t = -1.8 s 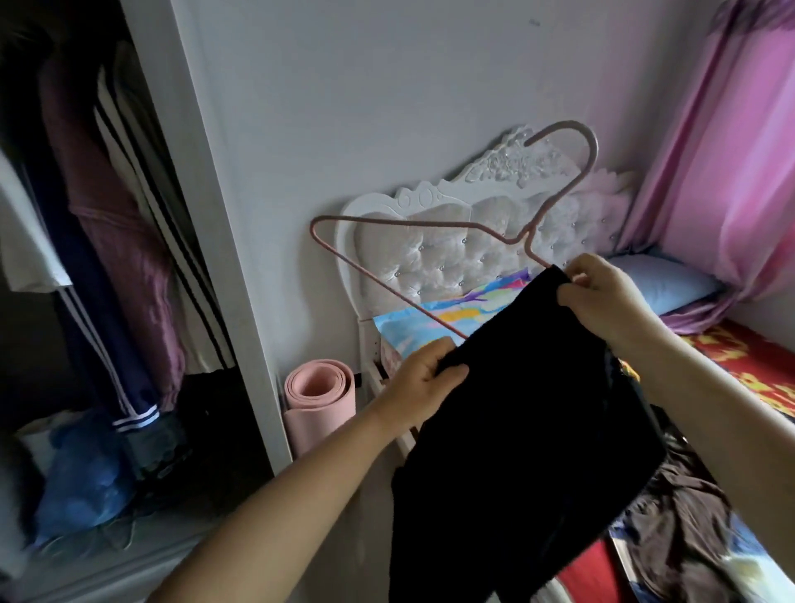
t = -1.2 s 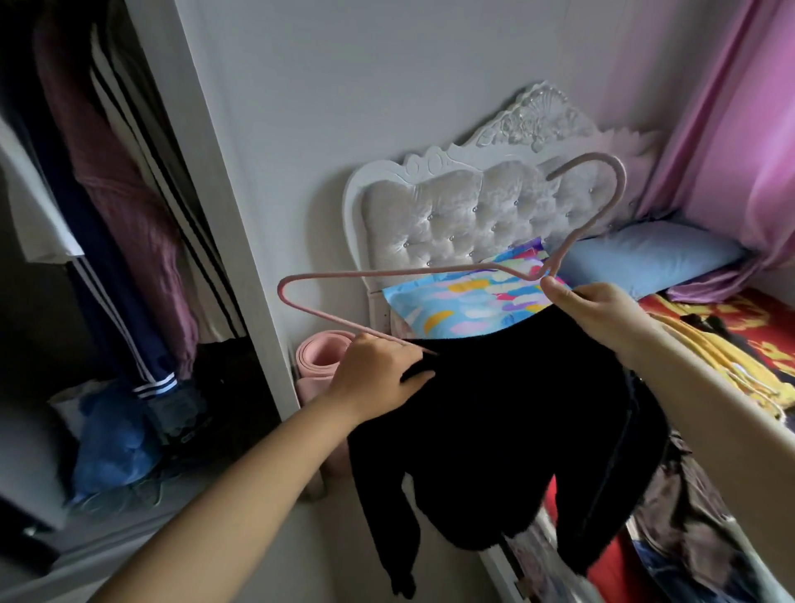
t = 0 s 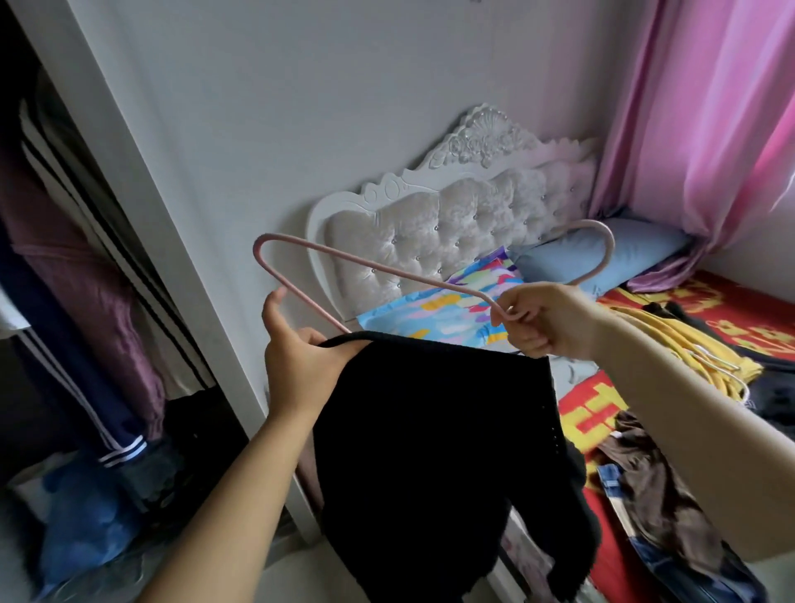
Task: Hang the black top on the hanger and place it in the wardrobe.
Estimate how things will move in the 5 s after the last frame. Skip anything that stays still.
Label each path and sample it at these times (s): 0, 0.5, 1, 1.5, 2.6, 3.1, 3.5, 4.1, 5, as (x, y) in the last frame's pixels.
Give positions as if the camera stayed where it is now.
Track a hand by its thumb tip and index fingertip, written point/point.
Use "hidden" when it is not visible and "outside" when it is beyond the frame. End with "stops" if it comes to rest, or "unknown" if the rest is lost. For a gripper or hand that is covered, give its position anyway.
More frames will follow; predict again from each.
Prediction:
black long-sleeved top: (429, 454) (384, 467) (390, 501) (386, 512) (363, 516) (426, 600) (454, 561) (381, 475) (374, 513)
pink hanger: (534, 313) (487, 384) (486, 413) (414, 351) (382, 399) (408, 477) (583, 436) (474, 374) (321, 389)
left hand: (366, 333)/(290, 282) (358, 286)/(351, 319) (376, 319)/(363, 337) (336, 277)/(319, 254) (303, 296)/(306, 297) (353, 416)/(300, 456) (357, 474)/(376, 468) (249, 433)/(265, 430) (310, 406)/(298, 429)
right hand: (503, 312)/(498, 326) (491, 397)/(508, 449) (412, 317)/(425, 350) (405, 346)/(428, 381) (377, 399)/(399, 427) (403, 465)/(439, 475) (455, 444)/(450, 441) (511, 402)/(521, 374) (449, 399)/(475, 386)

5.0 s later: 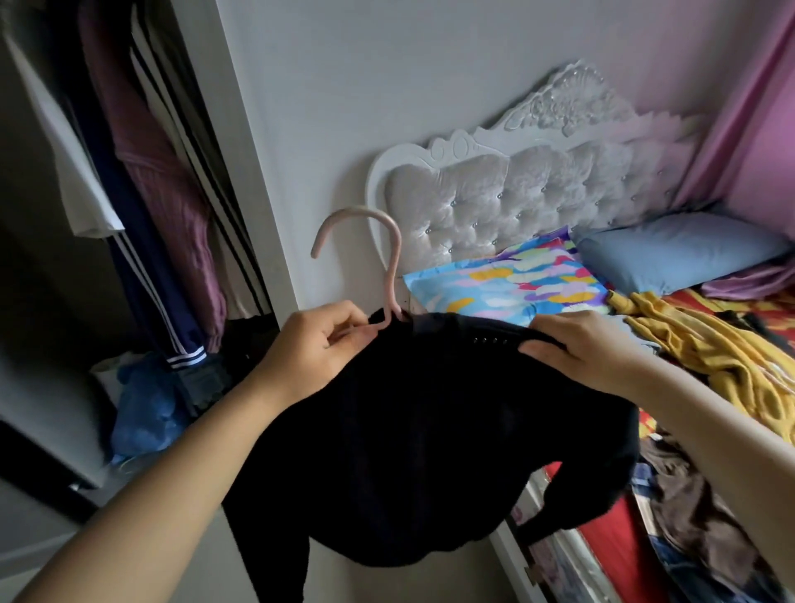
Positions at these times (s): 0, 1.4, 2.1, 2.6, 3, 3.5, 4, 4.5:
black long-sleeved top: (422, 435) outside (0, 123) outside (4, 100) outside outside hidden
pink hanger: (391, 311) outside outside outside outside outside outside hidden
left hand: (374, 329)/(363, 345) outside outside outside outside outside (70, 53)/(72, 55) (354, 244)/(365, 238)
right hand: (514, 344)/(535, 342) outside outside outside outside outside (125, 95)/(151, 92) (412, 245)/(421, 238)

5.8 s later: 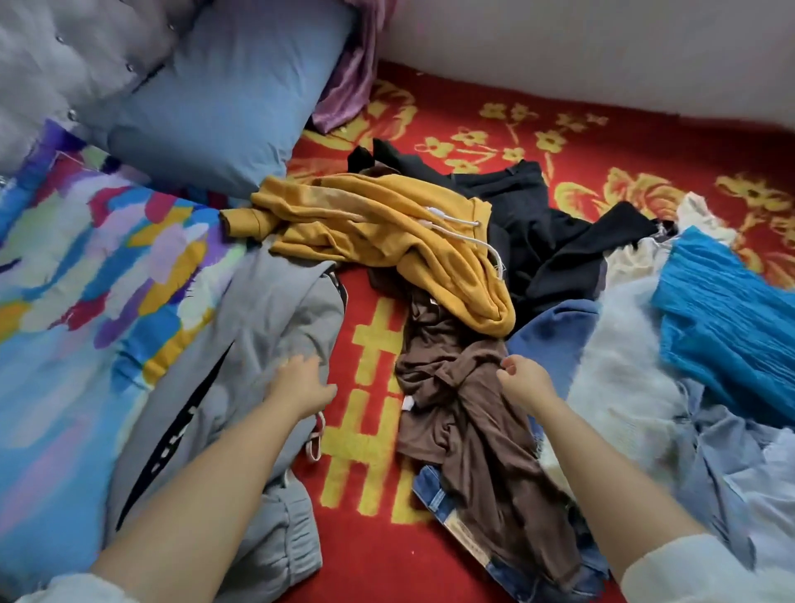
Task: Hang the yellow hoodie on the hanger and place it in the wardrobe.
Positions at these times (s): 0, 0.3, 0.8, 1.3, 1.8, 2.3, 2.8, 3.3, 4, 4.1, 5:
yellow hoodie: (391, 236) (386, 233) (371, 265) (363, 358) (371, 476) outside hidden hidden hidden hidden hidden
left hand: (329, 380)/(313, 357) (333, 411)/(311, 360) (332, 414)/(312, 358) (383, 466)/(398, 469) outside/(350, 599) unknown
right hand: (501, 372)/(504, 384) (474, 310)/(506, 305) (387, 382)/(385, 370) (433, 563)/(420, 542) outside/(464, 527) unknown

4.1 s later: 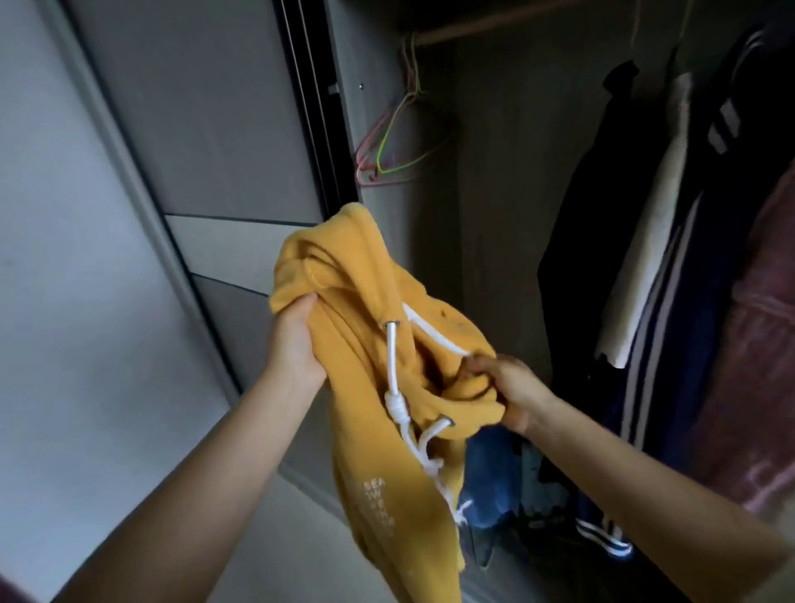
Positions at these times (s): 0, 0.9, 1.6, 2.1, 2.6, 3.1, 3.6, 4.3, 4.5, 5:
yellow hoodie: (385, 392) (375, 303) (335, 270) (343, 260) (338, 270) (346, 334) (433, 507) hidden hidden hidden
green hanger: (414, 94) (414, 94) (414, 94) (417, 87) (452, 65) (551, 323) outside hidden hidden hidden
left hand: (318, 289)/(338, 285) (326, 266)/(328, 264) (320, 185)/(315, 171) (325, 180)/(313, 175) (329, 197)/(323, 194) (370, 245)/(355, 243) (503, 352)/(485, 345) unknown
right hand: (460, 374)/(466, 372) (404, 208)/(397, 211) (371, 143)/(377, 136) (389, 127)/(394, 131) (435, 132)/(438, 145) (518, 315)/(511, 311) outside unknown

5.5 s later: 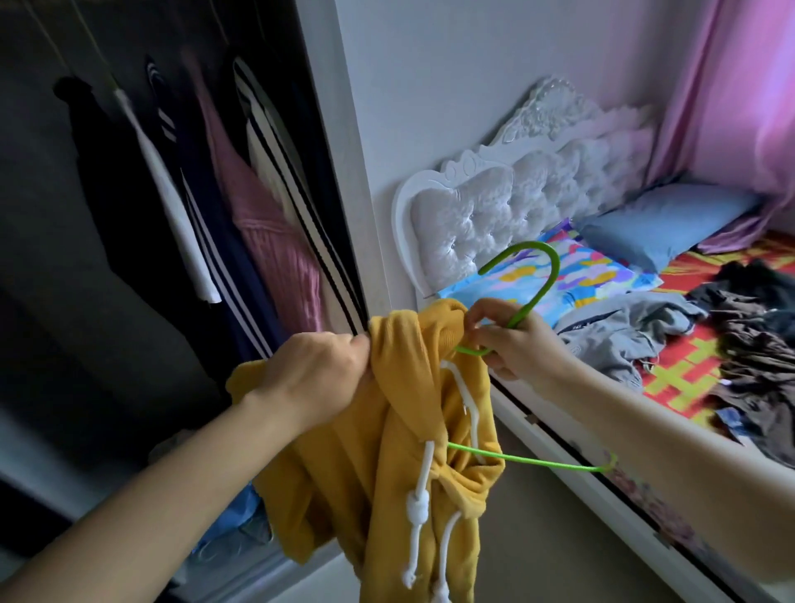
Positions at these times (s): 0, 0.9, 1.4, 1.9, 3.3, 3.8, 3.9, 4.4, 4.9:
yellow hoodie: (379, 454) (338, 427) (306, 440) (362, 465) (356, 464) (364, 461) (365, 469) (384, 432) (247, 434)
green hanger: (491, 348) (400, 275) (278, 283) (333, 332) (272, 318) (320, 325) (360, 330) (326, 266) (151, 259)
left hand: (358, 349)/(346, 372) (328, 289)/(309, 302) (210, 315)/(210, 336) (272, 357)/(270, 354) (228, 349)/(225, 371) (270, 351)/(268, 378) (301, 350)/(291, 377) (174, 357)/(162, 388) outside
right hand: (473, 332)/(469, 336) (432, 453)/(428, 398) (446, 408)/(460, 398) (468, 336)/(462, 329) (516, 377)/(481, 375) (429, 359)/(430, 350) (395, 359)/(404, 360) (445, 313)/(468, 305) (326, 299)/(328, 295)

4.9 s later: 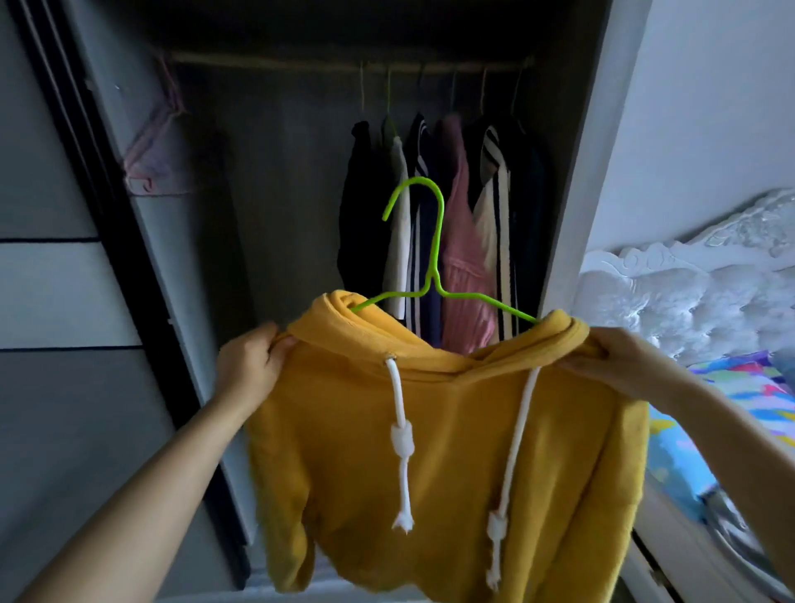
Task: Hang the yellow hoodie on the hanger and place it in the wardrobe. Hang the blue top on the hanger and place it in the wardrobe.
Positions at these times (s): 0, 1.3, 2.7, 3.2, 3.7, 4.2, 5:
yellow hoodie: (447, 460) (314, 212) (277, 231) (300, 253) hidden hidden hidden
green hanger: (432, 283) (302, 95) (275, 107) hidden hidden hidden hidden
left hand: (289, 332)/(278, 359) (91, 165)/(97, 140) (166, 204)/(172, 202) (440, 292)/(446, 294) outside outside outside
right hand: (552, 364)/(563, 363) (312, 125)/(312, 119) (297, 192)/(309, 170) (525, 342)/(536, 336) outside outside unknown

